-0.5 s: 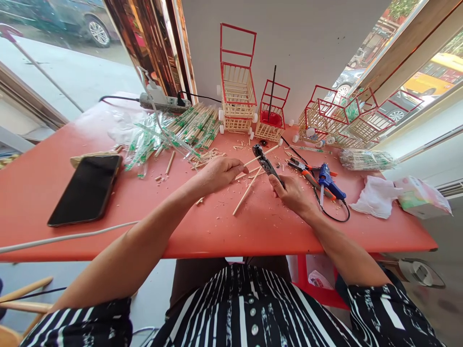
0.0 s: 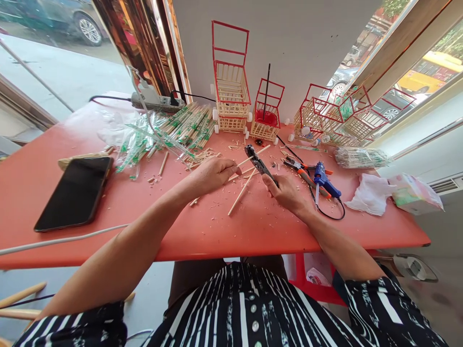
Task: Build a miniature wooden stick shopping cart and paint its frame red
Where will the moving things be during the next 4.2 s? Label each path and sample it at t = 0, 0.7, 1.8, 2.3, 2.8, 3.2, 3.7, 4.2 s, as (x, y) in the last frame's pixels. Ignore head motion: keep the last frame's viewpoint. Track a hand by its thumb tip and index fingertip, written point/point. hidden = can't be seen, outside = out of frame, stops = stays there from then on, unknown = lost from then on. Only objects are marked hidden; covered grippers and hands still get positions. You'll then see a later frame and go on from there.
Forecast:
black cutting pliers: (260, 166) (258, 166) (260, 167) (259, 166) (261, 167) (267, 162) (274, 158) (274, 159)
thin wooden stick: (247, 160) (245, 161) (245, 160) (244, 160) (244, 161) (236, 156) (229, 164) (227, 163)
left hand: (238, 168)/(239, 176) (238, 167)/(238, 177) (236, 166)/(238, 176) (236, 167)/(238, 177) (237, 166)/(237, 176) (229, 163)/(233, 169) (230, 178)/(229, 178) (221, 178)/(224, 181)
right hand: (259, 173)/(271, 192) (258, 174)/(272, 190) (267, 170)/(263, 190) (257, 178)/(269, 190) (255, 178)/(271, 191) (258, 169)/(271, 184) (266, 166)/(270, 181) (267, 168)/(270, 182)

